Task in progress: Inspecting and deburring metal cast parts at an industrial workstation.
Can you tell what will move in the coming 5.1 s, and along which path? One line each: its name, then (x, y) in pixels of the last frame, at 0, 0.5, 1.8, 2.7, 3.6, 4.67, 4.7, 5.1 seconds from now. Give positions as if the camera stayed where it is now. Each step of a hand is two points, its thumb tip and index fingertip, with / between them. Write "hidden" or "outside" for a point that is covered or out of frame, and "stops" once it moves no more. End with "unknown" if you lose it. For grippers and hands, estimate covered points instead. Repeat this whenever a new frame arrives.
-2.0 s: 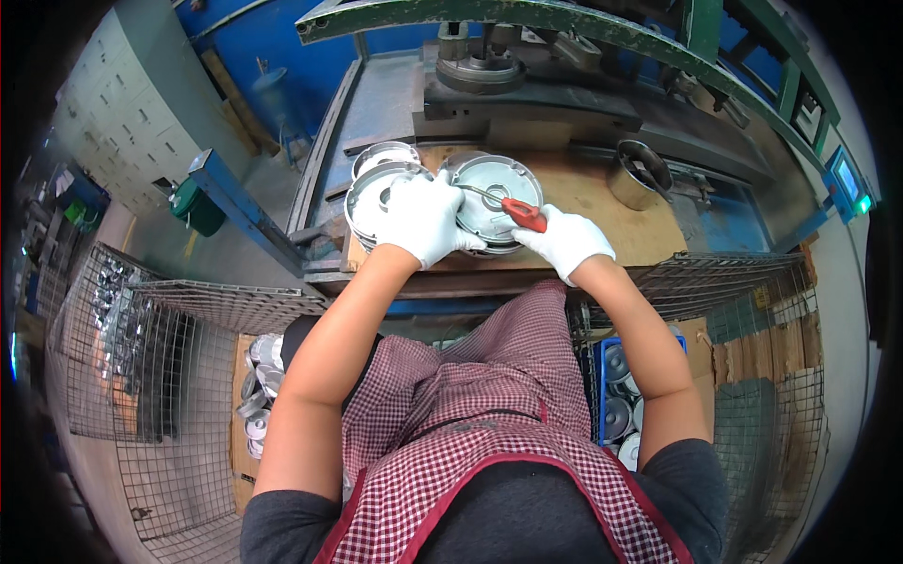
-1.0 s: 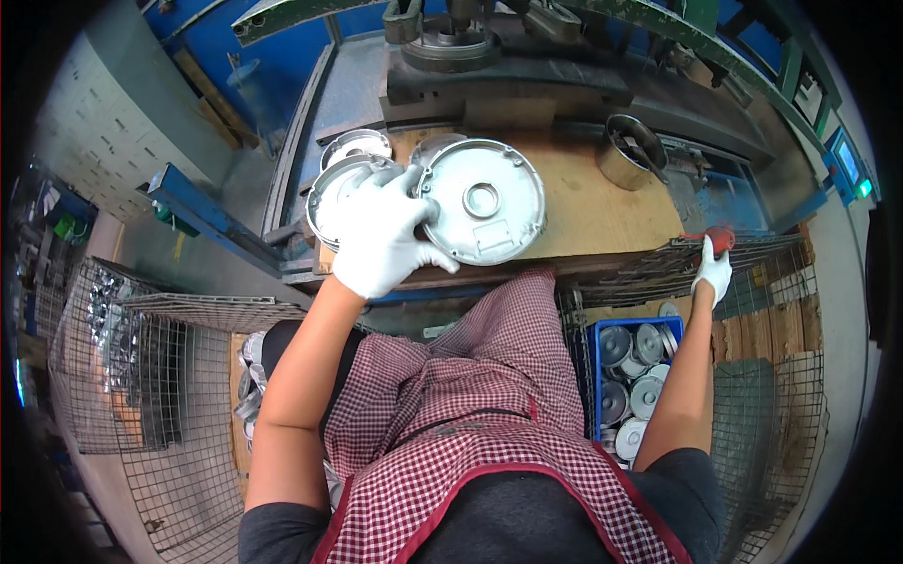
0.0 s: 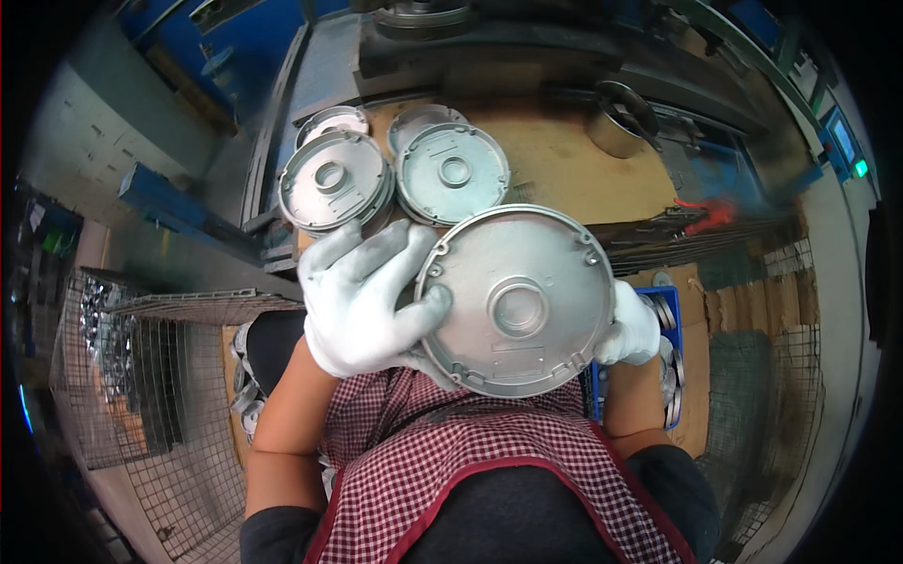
dark-handled brush: (629, 121) (629, 121) (629, 121) (629, 121) (642, 110) (681, 31) (684, 40) (641, 115)
left hand: (445, 368)/(429, 295) (455, 348)/(436, 290) (313, 156)/(312, 152) (366, 114)/(358, 129) (359, 119)/(354, 126) stops
right hand: (595, 363)/(538, 296) (553, 364)/(533, 309) (663, 179)/(668, 182) (659, 178)/(662, 188) (643, 108)/(649, 111) (668, 38)/(679, 52) (678, 50)/(688, 65) (650, 111)/(662, 121)

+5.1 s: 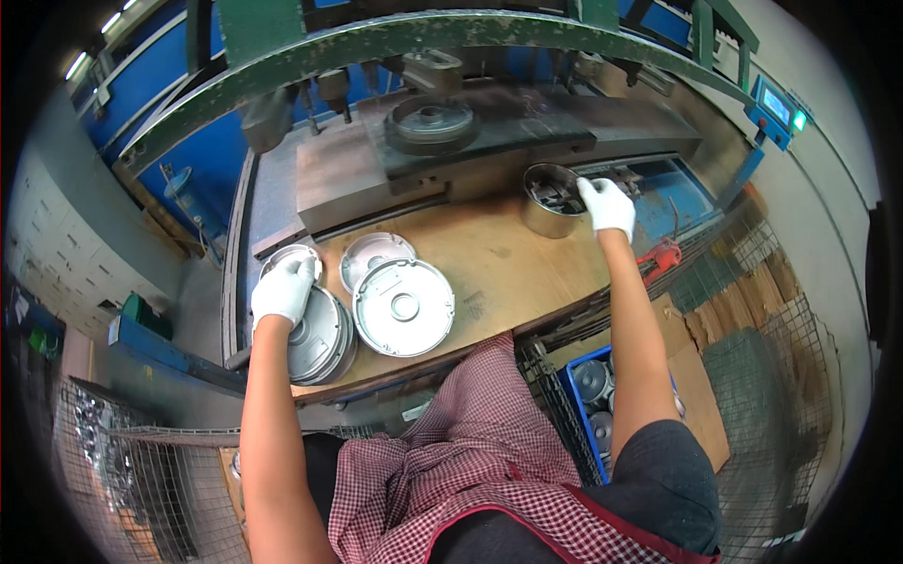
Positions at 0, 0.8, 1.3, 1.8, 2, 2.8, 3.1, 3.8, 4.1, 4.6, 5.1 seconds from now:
stack of cast metal covers: (404, 307) (404, 307) (404, 307) (404, 307) (404, 307) (404, 307) (404, 307) (307, 313) (302, 339) stops
stack of cast metal covers: hidden hidden hidden hidden hidden (336, 398) (336, 398) (336, 398) (336, 398) (408, 322) (257, 329)
left hand: (309, 260)/(309, 261) (326, 419)/(302, 406) (364, 529)/(373, 534) (358, 520)/(371, 525) (356, 521)/(369, 525) (222, 486)/(218, 468) (375, 386)/(363, 360) (289, 343)/(232, 338) (254, 373)/(216, 358) (388, 342)/(383, 331) (243, 336)/(212, 318)
right hand: (579, 181)/(593, 185) (608, 222)/(619, 217) (611, 252)/(635, 247) (619, 240)/(634, 234) (615, 236)/(631, 229) (593, 298)/(609, 291) (480, 280)/(484, 257) (346, 289)/(360, 262) (383, 297)/(407, 261) (444, 300)/(452, 271) (308, 305)/(327, 265)

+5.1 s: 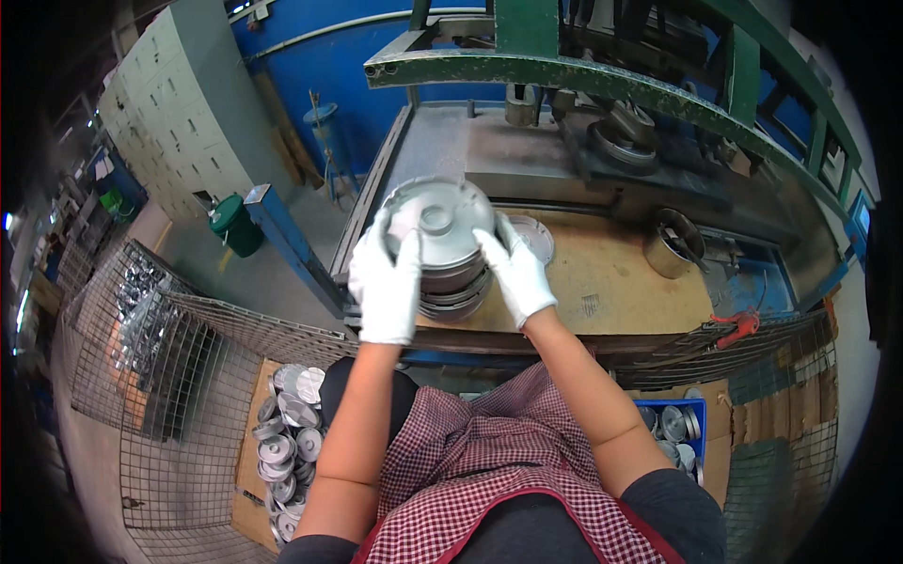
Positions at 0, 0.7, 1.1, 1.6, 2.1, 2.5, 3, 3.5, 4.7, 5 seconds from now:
dark-handled brush: (680, 245) (680, 245) (686, 249) (705, 170) (641, 162) (581, 159) (532, 138) (689, 244) (685, 250) (684, 252)
left hand: (411, 234)/(380, 210) (470, 180)/(445, 196) (466, 180)/(441, 195) (462, 184)/(441, 193) (469, 184)/(448, 196) (473, 184)/(448, 200) (465, 183)/(444, 193) (465, 179)/(441, 196) (485, 177)/(463, 196) (483, 181)/(456, 198)
right hand: (484, 230)/(499, 211) (744, 320)/(772, 333) (689, 260)/(699, 258) (714, 175)/(719, 187) (595, 140)/(602, 139) (593, 173)/(604, 175) (541, 137)/(540, 140) (701, 241)/(707, 241) (714, 288)/(717, 288) (605, 276)/(618, 273)

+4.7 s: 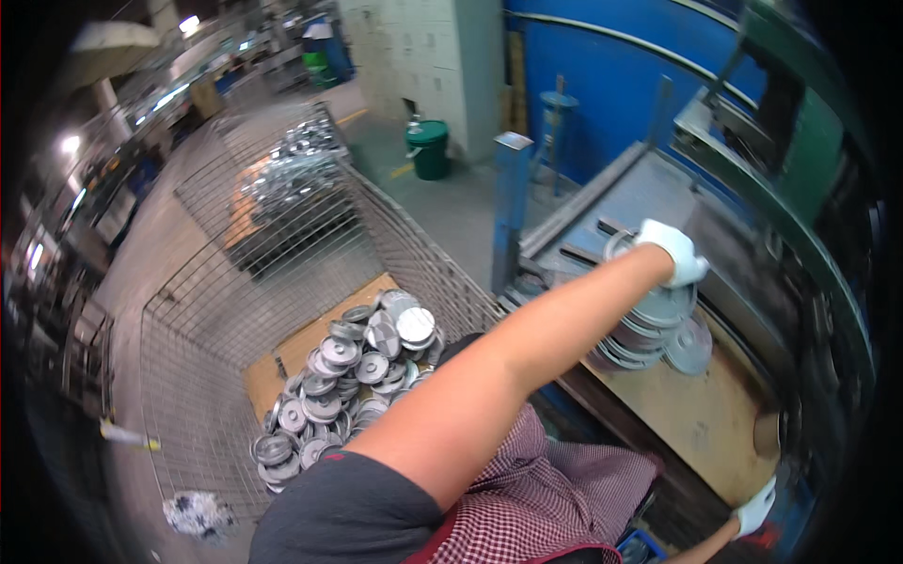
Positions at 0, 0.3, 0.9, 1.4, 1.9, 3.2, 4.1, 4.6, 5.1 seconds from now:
red air blow gun: (762, 539) (762, 539) (762, 539) (762, 539) (763, 534) (804, 502) (768, 530) stops
dull cast metal cover: (687, 344) (687, 344) (682, 296) (669, 281) stops
round cast metal cover: (842, 355) (842, 355) (842, 355) (842, 355) (842, 355) (842, 355) (748, 244) (725, 370) (696, 401)
round cast metal cover: hidden hidden hidden hidden hidden hidden hidden (654, 275) (732, 263)
left hand: (705, 262)/(674, 263) (699, 264)/(666, 260) (687, 253)/(655, 257) (691, 257)/(658, 259) (689, 253)/(661, 253) (692, 259)/(665, 260) (697, 266)/(670, 274) (713, 262)/(683, 258) (728, 298)/(718, 283)
right hand: (774, 481)/(775, 483) (722, 410)/(729, 415) (692, 309)/(689, 316) (694, 329)/(685, 336) (764, 519)/(757, 534) (800, 491)/(799, 504) (743, 248)/(755, 253) (711, 396)/(722, 395) (765, 475)/(773, 479)

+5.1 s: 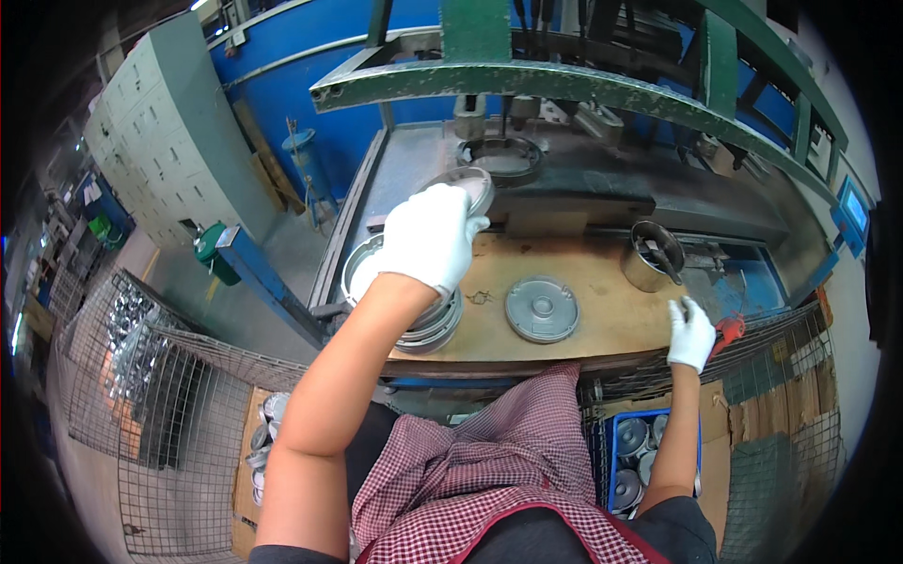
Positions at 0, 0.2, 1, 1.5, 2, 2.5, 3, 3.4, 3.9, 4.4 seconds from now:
red air blow gun: (729, 330) (729, 330) (729, 330) (729, 330) (729, 330) (739, 322) (610, 318) (563, 310) (621, 347) (628, 339)
round cast metal cover: (459, 195) (490, 169) (510, 157) (509, 159) (508, 156) (500, 155) stops
left hand: (477, 223)/(459, 219) (507, 202)/(496, 196) (500, 172)/(495, 163) (501, 171)/(495, 164) (506, 169)/(496, 164) (547, 324)/(537, 299) (533, 347)/(508, 322) (534, 346)/(509, 321) (533, 347)/(509, 319) (529, 353)/(508, 328)
right hand: (674, 304)/(687, 300) (696, 302)/(700, 301) (694, 313)/(692, 311) (693, 314)/(692, 313) (689, 306)/(693, 308) (724, 321)/(734, 336) (607, 334)/(625, 328) (560, 327)/(581, 317) (620, 364)/(639, 355) (617, 360)/(629, 352)

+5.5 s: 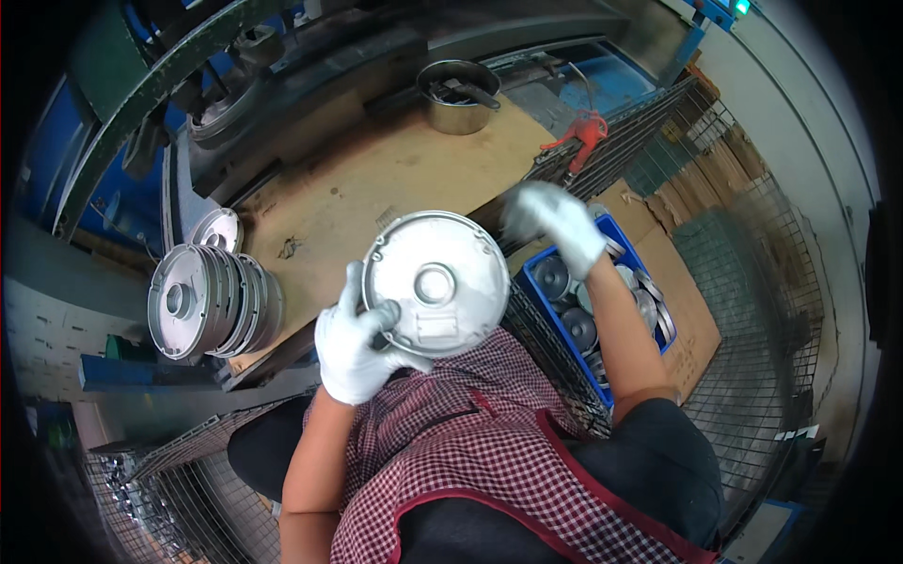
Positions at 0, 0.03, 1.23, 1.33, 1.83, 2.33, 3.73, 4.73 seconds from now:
red air blow gun: (587, 134) (587, 134) (545, 98) (580, 88) (579, 137) stops
dark-handled brush: (473, 93) (473, 93) (473, 93) (473, 93) (473, 93) (473, 93) (465, 91) (431, 34)
round cast metal cover: (435, 283) (426, 276) (374, 249) (383, 258) (419, 277) (593, 284) hidden hidden
left hand: (425, 366)/(383, 316) (421, 359)/(379, 311) (378, 312)/(346, 284) (385, 331)/(346, 289) (419, 366)/(373, 311) (353, 281)/(336, 257) (202, 277)/(188, 264) (194, 221)/(198, 240)
right hand: (530, 196)/(531, 193) (535, 175)/(542, 168) (518, 115)/(537, 115) (552, 94)/(575, 93) (527, 199)/(524, 210) (595, 287)/(587, 290) (473, 103)/(486, 84) (476, 42)/(489, 39)

